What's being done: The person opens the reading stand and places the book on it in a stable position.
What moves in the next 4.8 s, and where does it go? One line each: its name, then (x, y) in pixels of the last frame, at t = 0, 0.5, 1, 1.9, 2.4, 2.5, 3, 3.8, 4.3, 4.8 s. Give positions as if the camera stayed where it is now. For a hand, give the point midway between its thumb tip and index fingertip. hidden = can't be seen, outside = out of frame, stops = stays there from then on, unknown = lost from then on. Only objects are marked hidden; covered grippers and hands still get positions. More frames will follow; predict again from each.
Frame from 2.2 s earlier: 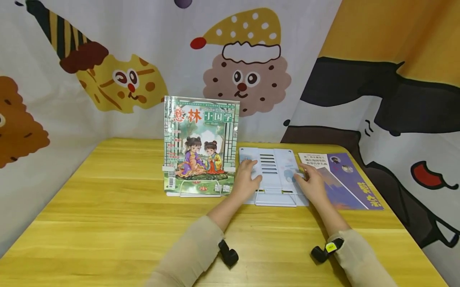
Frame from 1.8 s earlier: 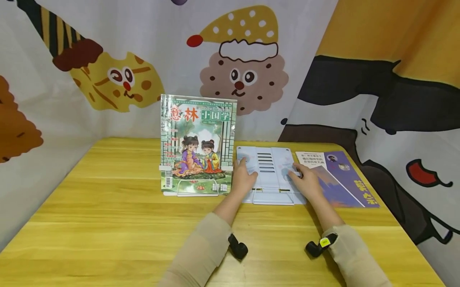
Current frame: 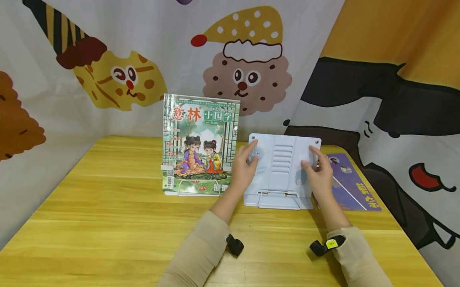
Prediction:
light blue folding reading stand: (281, 171) (282, 172) (286, 176) (290, 178) (297, 179) (298, 179) (298, 182) (295, 179) (294, 180) (286, 182)
left hand: (259, 148) (261, 146) (276, 159) (307, 184) (315, 197) (313, 198) (276, 183) (263, 205) (262, 203) (261, 202)
right hand: (309, 154) (309, 152) (312, 147) (309, 145) (308, 148) (308, 148) (308, 146) (302, 142) (296, 144) (276, 149)

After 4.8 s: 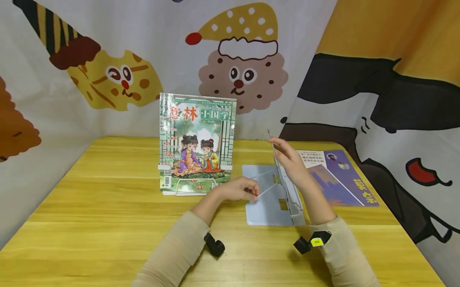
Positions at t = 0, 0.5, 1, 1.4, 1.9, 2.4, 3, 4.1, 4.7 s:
light blue folding reading stand: (283, 180) (280, 183) (280, 182) (280, 182) (281, 183) (278, 186) (282, 184) (270, 157) (271, 157)
left hand: (259, 200) (260, 200) (272, 163) (282, 174) (273, 175) (257, 166) (262, 159) (253, 128) (257, 147)
right hand: (273, 147) (265, 148) (275, 138) (263, 133) (274, 134) (296, 149) (308, 152) (299, 132) (299, 143)

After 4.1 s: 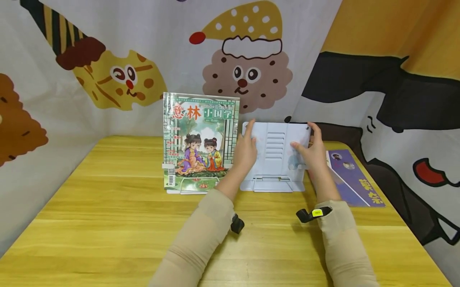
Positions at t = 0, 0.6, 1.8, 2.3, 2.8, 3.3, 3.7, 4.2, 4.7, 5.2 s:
purple and white art book: (342, 178) (342, 178) (340, 177) (339, 178) (340, 183) (341, 184) (344, 182) (349, 179) (344, 169) (328, 155)
left hand: (256, 127) (260, 146) (318, 192) (323, 190) (322, 193) (322, 194) (324, 194) (328, 193) (311, 179) (284, 151)
right hand: (303, 132) (303, 142) (363, 182) (369, 185) (368, 189) (368, 189) (367, 187) (370, 181) (371, 169) (355, 154)

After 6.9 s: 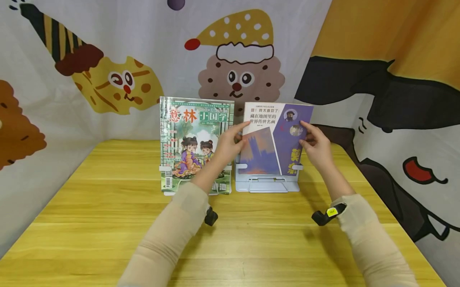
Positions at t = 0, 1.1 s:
purple and white art book: (273, 140) (270, 151)
right hand: (302, 131) (296, 140)

